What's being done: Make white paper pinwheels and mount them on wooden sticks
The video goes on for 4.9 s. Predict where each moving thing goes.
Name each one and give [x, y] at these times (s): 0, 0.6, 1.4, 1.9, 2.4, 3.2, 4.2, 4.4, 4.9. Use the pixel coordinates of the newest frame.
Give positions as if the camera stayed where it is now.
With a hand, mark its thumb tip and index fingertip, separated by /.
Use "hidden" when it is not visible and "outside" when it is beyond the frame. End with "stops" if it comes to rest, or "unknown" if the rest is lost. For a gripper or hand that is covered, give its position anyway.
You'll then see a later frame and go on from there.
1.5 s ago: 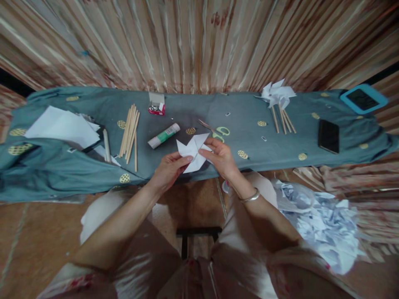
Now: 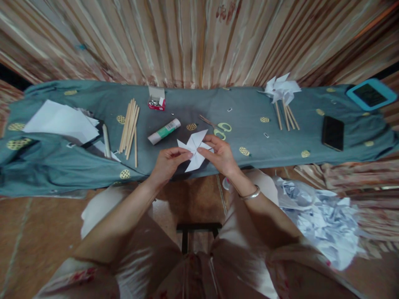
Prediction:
left hand: [198, 154]/[193, 154] [197, 153]/[192, 154] [196, 151]/[191, 156] [197, 151]/[192, 156] [196, 152]/[191, 156] [196, 151]/[188, 141] [196, 154]/[193, 154] [196, 154]/[192, 155] [190, 147]/[188, 146]

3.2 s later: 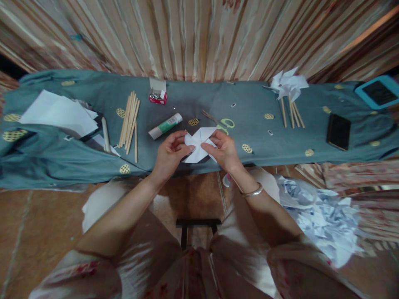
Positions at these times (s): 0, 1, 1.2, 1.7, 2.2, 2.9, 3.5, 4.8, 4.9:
white paper pinwheel: [199, 145] [195, 149] [195, 148] [190, 141] [187, 136] stops
left hand: [198, 147]/[190, 136] [199, 150]/[194, 150] [198, 150]/[194, 151] [192, 142]/[190, 142] [189, 136]/[187, 136] stops
right hand: [198, 145]/[200, 136] [195, 149]/[195, 140] [194, 149]/[195, 140] [194, 139]/[195, 135] [195, 126]/[192, 134] [194, 129]/[190, 137] [190, 132]/[188, 137] stops

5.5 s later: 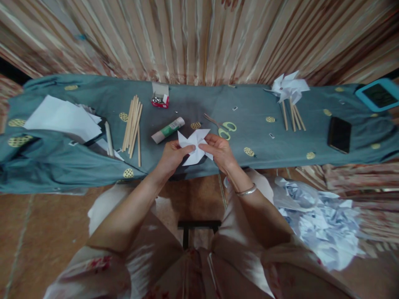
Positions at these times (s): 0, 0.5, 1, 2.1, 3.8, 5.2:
white paper pinwheel: [197, 145] [197, 146] [192, 143] [192, 143] [170, 147] [182, 132]
small silver thumbtack: [176, 112] [176, 112] [176, 112] [176, 112] [175, 109] [191, 134]
left hand: [198, 147]/[194, 146] [198, 147]/[194, 146] [194, 144]/[190, 143] [193, 144]/[189, 144] [172, 147]/[170, 149] [182, 132]/[181, 133]
right hand: [197, 145]/[198, 138] [197, 146]/[198, 139] [203, 138]/[201, 136] [199, 137]/[196, 143] [174, 114]/[173, 116] [193, 134]/[190, 135]

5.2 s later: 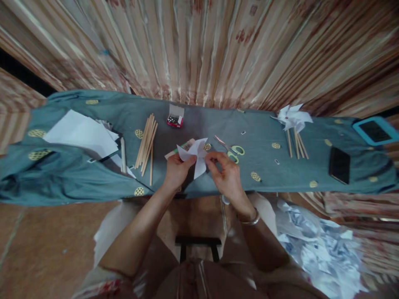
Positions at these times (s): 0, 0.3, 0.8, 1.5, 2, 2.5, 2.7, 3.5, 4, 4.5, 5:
white paper pinwheel: [197, 155] [196, 155] [198, 158] [202, 158] [205, 158] [205, 160] [205, 160] [203, 159] [200, 156] stops
small silver thumbtack: [206, 159] [217, 157] hidden hidden hidden hidden hidden hidden [211, 160] [205, 161] [204, 161]
left hand: [198, 156]/[195, 156] [196, 157]/[193, 156] [200, 160]/[196, 158] [203, 159]/[199, 159] [205, 161]/[201, 161] [205, 161]/[201, 161] [206, 162]/[201, 161] [204, 161]/[200, 160] [203, 158]/[198, 158] [202, 157]/[198, 155] [201, 156]/[197, 154]
right hand: [209, 160]/[205, 161] [218, 157]/[214, 159] [210, 160]/[208, 157] [207, 164]/[208, 165] [207, 165]/[210, 168] [207, 165]/[210, 168] [206, 165]/[210, 169] [204, 164]/[206, 163] [210, 160]/[213, 159] [205, 164]/[205, 161] [204, 164]/[205, 164]

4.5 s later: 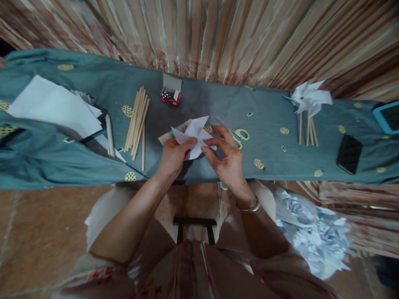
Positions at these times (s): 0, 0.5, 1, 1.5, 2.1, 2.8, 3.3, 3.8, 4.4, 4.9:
white paper pinwheel: [196, 138] [197, 138] [199, 140] [200, 141] [200, 140] [201, 140] [198, 140] [181, 130] [181, 131] [185, 134]
small silver thumbtack: [203, 145] [202, 144] [201, 144] [202, 144] [202, 143] [202, 143] [200, 143] [242, 126] [210, 140] [221, 136]
left hand: [199, 140]/[195, 138] [198, 139]/[195, 137] [201, 142]/[197, 140] [204, 142]/[198, 141] [203, 143]/[198, 142] [203, 143]/[197, 142] [201, 142]/[197, 139] [184, 133]/[178, 130] [185, 134]/[178, 130] [186, 136]/[182, 135]
right hand: [204, 148]/[203, 145] [202, 148]/[203, 149] [203, 146]/[205, 149] [203, 145]/[207, 149] [203, 143]/[207, 149] [204, 144]/[205, 149] [202, 144]/[204, 148] [242, 130]/[238, 129] [210, 142]/[205, 142] [221, 138]/[218, 138]

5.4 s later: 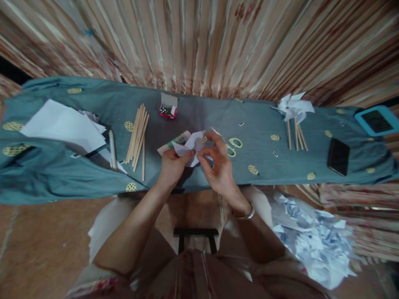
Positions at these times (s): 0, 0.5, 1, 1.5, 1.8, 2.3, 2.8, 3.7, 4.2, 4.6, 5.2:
right hand: [200, 156]/[197, 157] [199, 155]/[198, 155] [198, 154]/[198, 155] [198, 155]/[198, 155] [198, 154]/[199, 155] [198, 154]/[199, 154] [198, 153]/[202, 140] [199, 155]/[200, 153] stops

